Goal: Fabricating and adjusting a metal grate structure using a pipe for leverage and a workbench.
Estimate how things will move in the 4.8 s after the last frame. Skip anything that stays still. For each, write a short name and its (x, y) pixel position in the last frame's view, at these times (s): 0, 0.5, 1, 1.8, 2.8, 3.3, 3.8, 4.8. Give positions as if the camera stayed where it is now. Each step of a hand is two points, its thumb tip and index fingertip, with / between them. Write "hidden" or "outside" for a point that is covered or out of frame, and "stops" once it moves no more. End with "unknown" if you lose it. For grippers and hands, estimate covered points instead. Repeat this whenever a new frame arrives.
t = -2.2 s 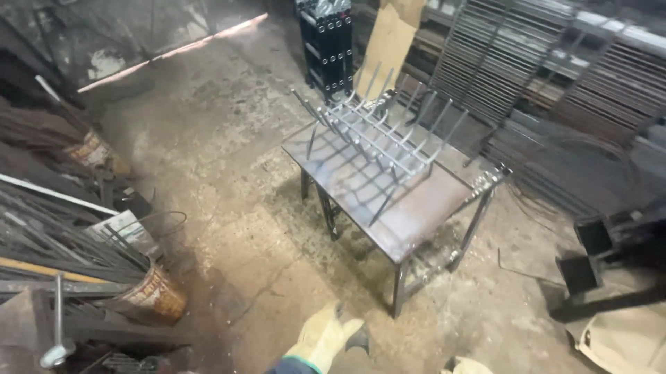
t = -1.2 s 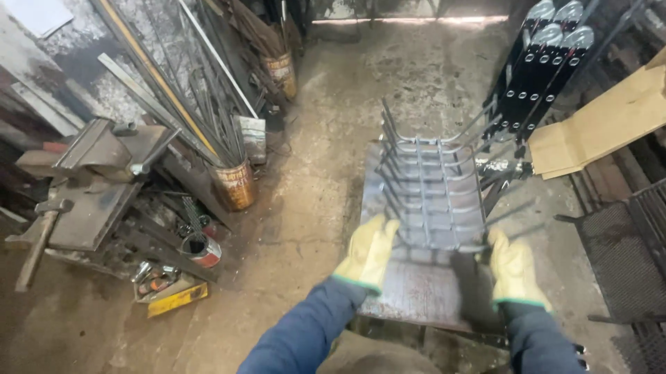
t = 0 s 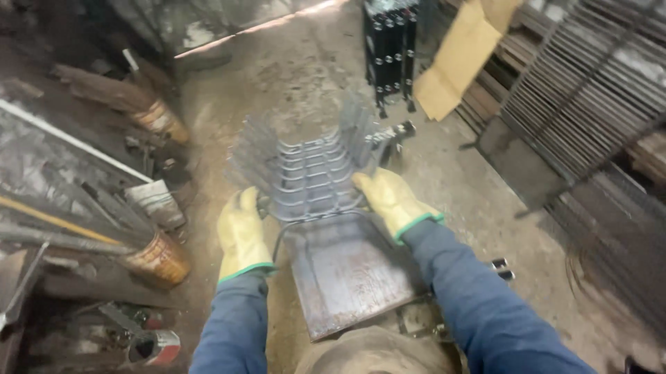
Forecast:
metal fireplace grate: (309, 171) (331, 167) (326, 174) (337, 180) (340, 202) (340, 202) (346, 213) (338, 210)
left hand: (252, 189)/(257, 193) (246, 184)/(254, 187) (248, 196)/(253, 199) (274, 266)/(278, 255) (320, 260)/(321, 257) (295, 297)/(291, 291) (329, 296)/(326, 300) (323, 294)/(323, 293)
right hand: (356, 179)/(368, 186) (358, 175)/(358, 180) (360, 181)/(376, 188) (437, 209)/(417, 207) (453, 193)/(433, 213) (433, 236)/(446, 236) (407, 271)/(414, 271) (407, 264)/(402, 264)

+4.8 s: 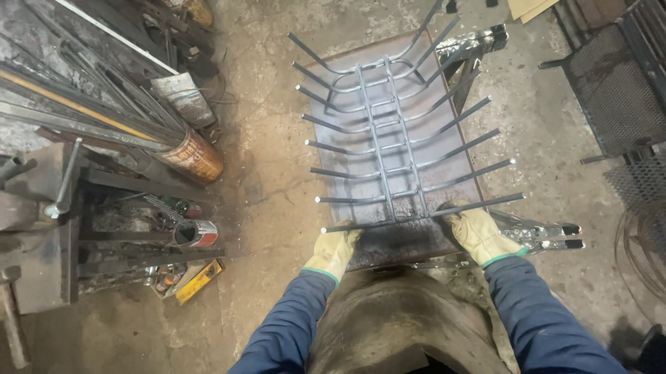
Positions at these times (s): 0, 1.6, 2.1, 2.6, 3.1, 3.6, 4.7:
metal fireplace grate: (389, 140) (552, 87) (552, 87) (552, 87) (552, 87) (552, 87) outside
left hand: (356, 230)/(356, 227) (310, 222)/(315, 224) (350, 156)/(346, 157) (391, 99)/(387, 99) (386, 88)/(384, 86) (441, 87)/(450, 79) (551, 72)/(522, 97)
right hand: (456, 209)/(449, 209) (437, 272)/(448, 276) (429, 219)/(441, 229) (394, 227)/(390, 244) (397, 221)/(384, 238) (456, 213)/(462, 239) outside

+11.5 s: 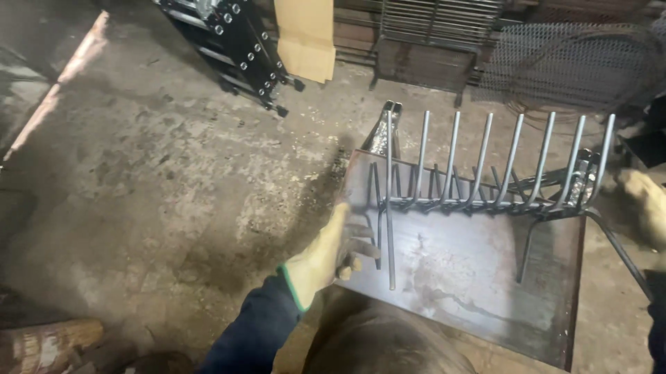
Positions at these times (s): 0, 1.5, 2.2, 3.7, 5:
metal fireplace grate: (489, 197) (464, 217) (477, 212) (458, 211) (472, 137)
left hand: (337, 201)/(367, 227) (374, 250)/(371, 240) (386, 246)/(378, 246) (375, 245)/(369, 244) (360, 135)/(357, 153)
right hand: (654, 176)/(633, 181) (552, 291)/(573, 286) (520, 283)/(528, 290) (512, 295)/(517, 293) (576, 228)/(524, 209)

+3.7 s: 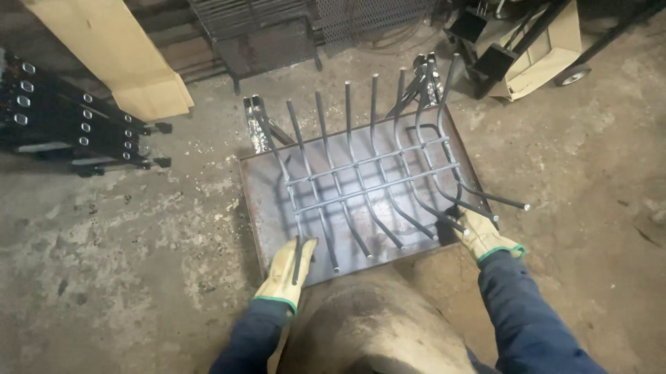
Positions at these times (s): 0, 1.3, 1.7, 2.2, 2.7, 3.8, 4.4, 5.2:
metal fireplace grate: (373, 175) (337, 108) (330, 117) (335, 118) (338, 127) (352, 114) (338, 106) (333, 128)
left hand: (314, 244)/(312, 245) (240, 154)/(249, 171) (239, 154)/(244, 159) (249, 167)/(250, 171) (248, 166)/(236, 184) (283, 191)/(294, 198) (271, 173)/(262, 183) (292, 166)/(280, 151)
right hand: (452, 220)/(456, 216) (451, 143)/(412, 147) (528, 124)/(475, 128) (601, 115)/(544, 112) (520, 122)/(471, 116) (268, 185)/(287, 138) (318, 74)/(323, 105) (426, 30)/(412, 39)

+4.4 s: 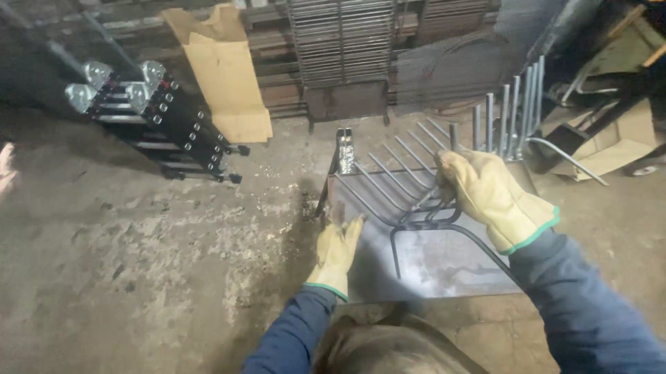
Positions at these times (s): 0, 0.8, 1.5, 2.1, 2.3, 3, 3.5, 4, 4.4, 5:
metal fireplace grate: (458, 182) (452, 200) (451, 220) (447, 194) (447, 192) (465, 214) (486, 200) (417, 176) (394, 177) (404, 180)
left hand: (359, 221)/(344, 227) (410, 226)/(396, 209) (384, 251)/(388, 258) (330, 237)/(339, 244) (358, 259)/(364, 264) (366, 249)/(352, 235) (387, 225)/(387, 236) (331, 203)/(341, 220) (309, 199)/(320, 215) (317, 216)/(308, 230)
right hand: (448, 153)/(441, 177) (562, 137)/(537, 138) (520, 296)/(518, 294) (529, 232)/(525, 231) (524, 226)/(524, 229) (480, 282)/(457, 289) (599, 282)/(585, 282) (518, 199)/(502, 213) (567, 212)/(515, 220) (515, 206)/(489, 215)

